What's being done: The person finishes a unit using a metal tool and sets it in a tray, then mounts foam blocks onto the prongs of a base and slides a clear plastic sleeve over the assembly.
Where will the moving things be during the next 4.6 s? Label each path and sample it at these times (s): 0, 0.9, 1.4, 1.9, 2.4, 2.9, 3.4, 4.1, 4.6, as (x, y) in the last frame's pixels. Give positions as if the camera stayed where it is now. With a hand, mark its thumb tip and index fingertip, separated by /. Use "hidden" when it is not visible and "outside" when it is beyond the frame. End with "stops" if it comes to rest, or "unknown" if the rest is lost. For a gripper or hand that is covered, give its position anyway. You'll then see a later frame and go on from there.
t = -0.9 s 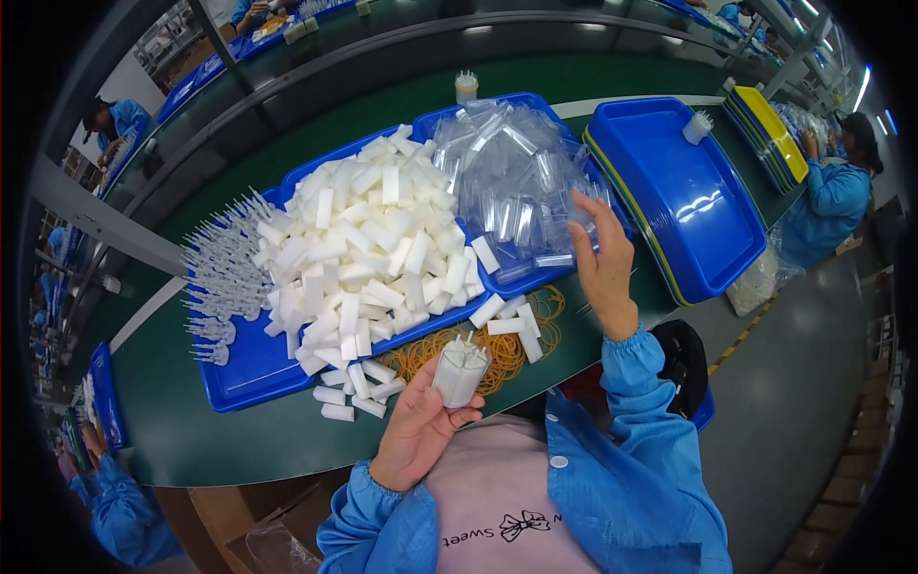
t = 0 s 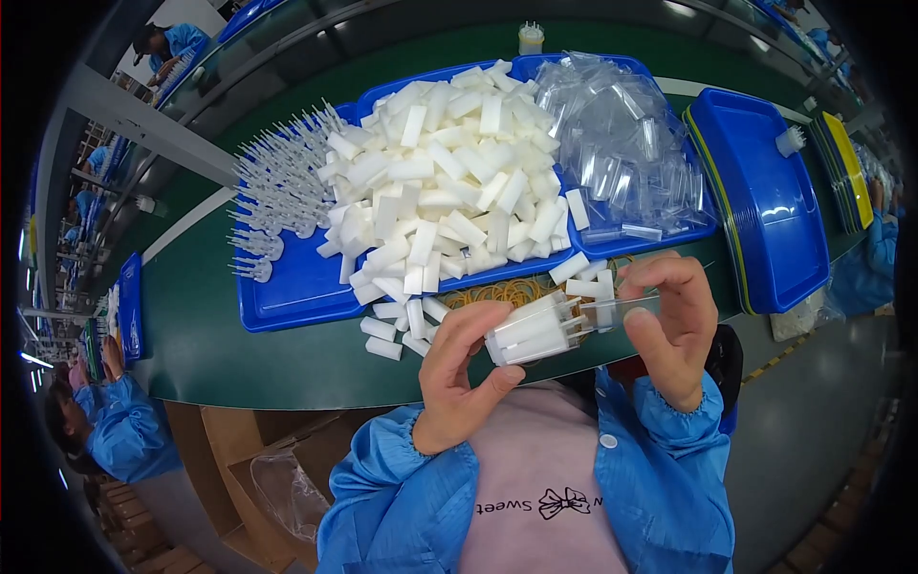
white foam block assembly on pronged base: (532, 331) (538, 344) (539, 350) (543, 357) (539, 350) (547, 355) (541, 356) (535, 355) (501, 350)
clear plastic sleeve: (622, 303) (612, 317) (603, 329) (598, 338) (585, 346) (566, 321) (555, 334) (543, 350) (510, 347)
left hand: (523, 375)/(503, 309) (533, 391)/(508, 328) (541, 399)/(524, 335) (539, 409)/(533, 353) (541, 401)/(536, 347) (531, 340)/(564, 321) (524, 343)/(563, 328) (550, 354)/(564, 332) (522, 352)/(541, 312)
right hand: (627, 318)/(635, 283) (619, 323)/(633, 281) (607, 340)/(624, 299) (604, 348)/(623, 303) (589, 364)/(605, 319) (573, 373)/(584, 288) (548, 396)/(549, 293) (532, 402)/(524, 339) (636, 276)/(640, 271)

